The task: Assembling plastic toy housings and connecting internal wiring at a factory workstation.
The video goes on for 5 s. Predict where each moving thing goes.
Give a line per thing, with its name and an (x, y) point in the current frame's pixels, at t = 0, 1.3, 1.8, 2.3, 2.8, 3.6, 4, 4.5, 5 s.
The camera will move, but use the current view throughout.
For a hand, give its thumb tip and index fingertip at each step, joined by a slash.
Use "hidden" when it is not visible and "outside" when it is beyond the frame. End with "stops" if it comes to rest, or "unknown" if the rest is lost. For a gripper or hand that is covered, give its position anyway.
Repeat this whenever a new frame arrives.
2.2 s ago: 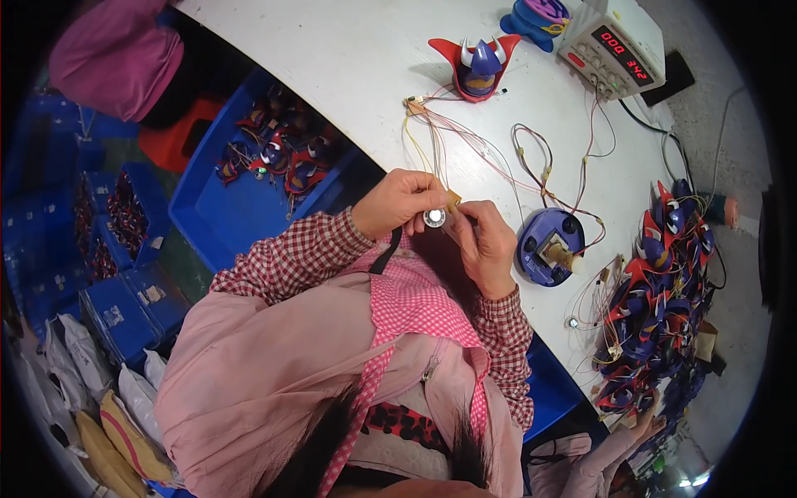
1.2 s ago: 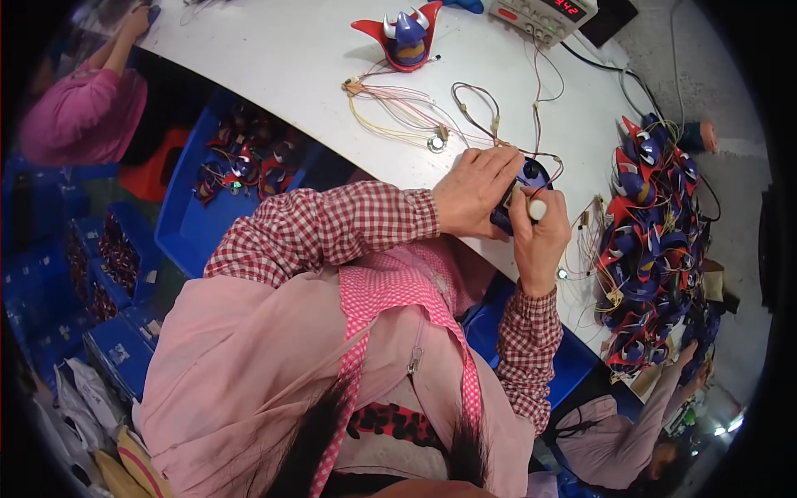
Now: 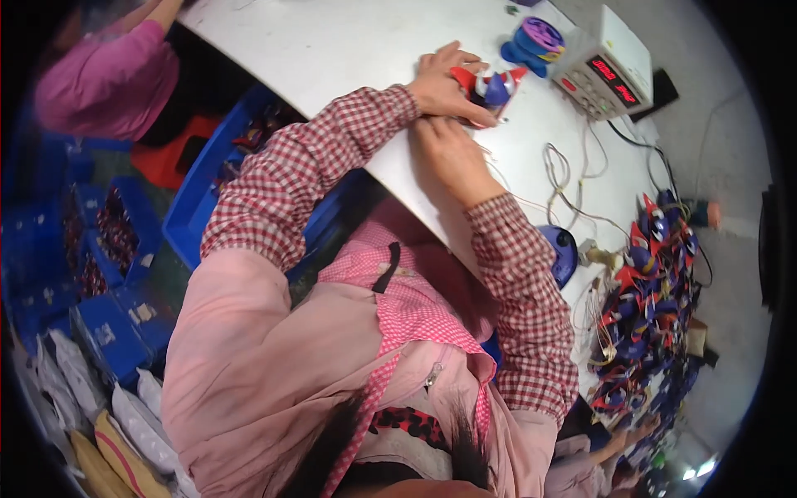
purple horned toy head with red collar: (491, 87) (470, 225) (229, 214) hidden hidden hidden hidden hidden hidden
round purple toy base: (557, 254) (476, 278) hidden hidden hidden hidden hidden hidden hidden
wire harness with circuit boards and speaker: (483, 152) hidden (251, 228) hidden hidden hidden hidden hidden hidden
purple horned toy head with red collar: hidden hidden hidden hidden hidden (632, 307) (655, 378) (601, 277) (453, 90)
round purple toy base: hidden hidden hidden hidden hidden (638, 351) (640, 375) (620, 389) (548, 261)
wire harness with green circuit boards and speaker: hidden hidden hidden hidden (594, 321) (594, 321) (606, 359) (559, 304) (476, 163)
left hand: (488, 123)/(482, 71) (468, 275)/(477, 221) (237, 214)/(233, 214) (252, 204)/(249, 194) (320, 181)/(319, 167) (615, 297)/(643, 307) (642, 356)/(680, 388) (576, 250)/(672, 276) (433, 89)/(479, 83)
right hand: (428, 138)/(421, 119) (508, 233)/(528, 203) (413, 247)/(420, 224) (410, 259)/(415, 234) (551, 316)/(567, 308) (635, 339)/(645, 341) (635, 392)/(637, 383) (621, 399)/(626, 389) (569, 268)/(569, 252)

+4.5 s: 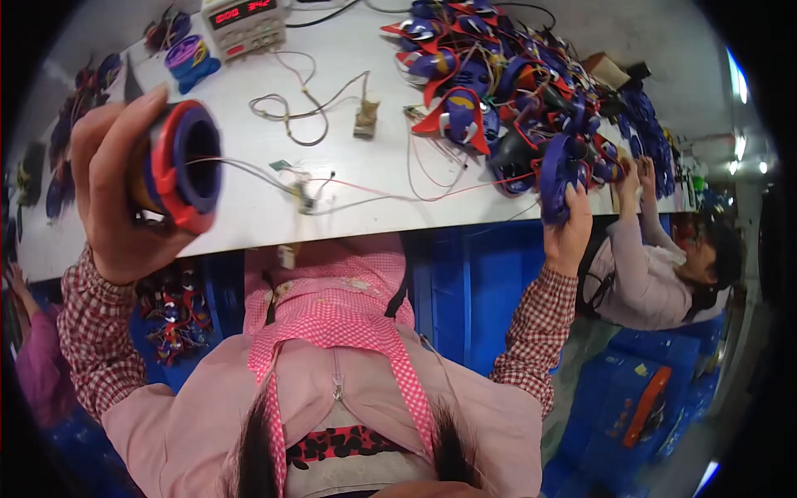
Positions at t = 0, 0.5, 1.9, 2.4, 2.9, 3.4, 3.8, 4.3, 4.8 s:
wired test plug with white knob: (366, 118) (366, 118) (315, 159) (299, 178) (305, 178) (300, 183) stops
purple horned toy head with red collar: (177, 168) (166, 153) (152, 163) stops
round purple toy base: (559, 178) (324, 169) (289, 181) stops
wire harness with green circuit boards and speaker: (301, 195) (229, 172) (213, 181) (213, 181) (213, 181) (198, 191) (220, 177) (215, 180) (215, 184)
left hand: (183, 172)/(158, 95) (164, 164)/(174, 131) (287, 164)/(285, 153) (287, 163)/(283, 154) (290, 162)/(286, 153) (270, 138)/(262, 122) (190, 196)/(184, 185) (203, 191)/(195, 185) (203, 201)/(193, 192)
right hand: (575, 184)/(570, 172) (368, 150)/(362, 139) (327, 166)/(331, 151) (314, 193)/(308, 172) (315, 177)/(316, 170) (333, 196)/(336, 179) (255, 257)/(250, 250) (233, 235)/(232, 227) (239, 233)/(239, 226)

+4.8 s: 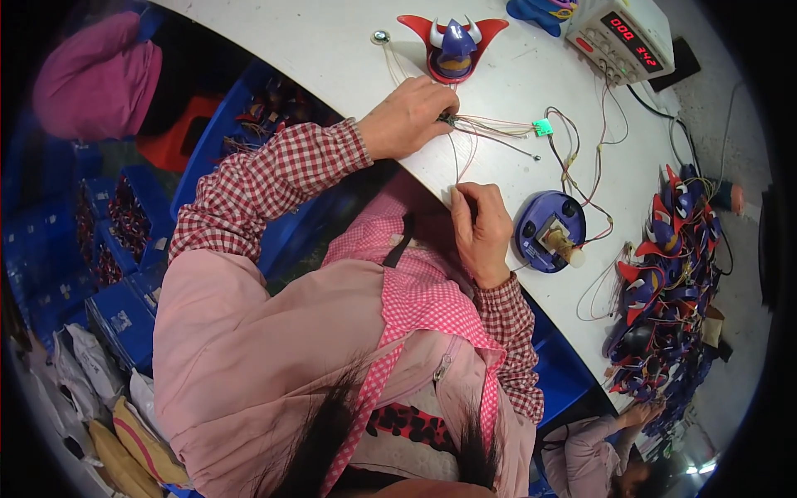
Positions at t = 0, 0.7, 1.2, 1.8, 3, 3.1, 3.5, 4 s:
wire harness with green circuit boards and speaker: (471, 126) (468, 123) (461, 115) (462, 117) (421, 123) stops
left hand: (449, 127)/(450, 111) (411, 83)/(411, 60) (375, 49)/(368, 31) (374, 78)/(373, 64) (464, 179)/(460, 191) (459, 181)/(455, 193) (456, 178)/(456, 193) (463, 175)/(456, 168)
right hand: (458, 194)/(465, 190) (460, 198)/(466, 192) (488, 152)/(496, 142) (539, 114)/(548, 100) (464, 210)/(473, 201) (462, 210)/(470, 202) (462, 207)/(471, 202) (457, 226)/(478, 209)

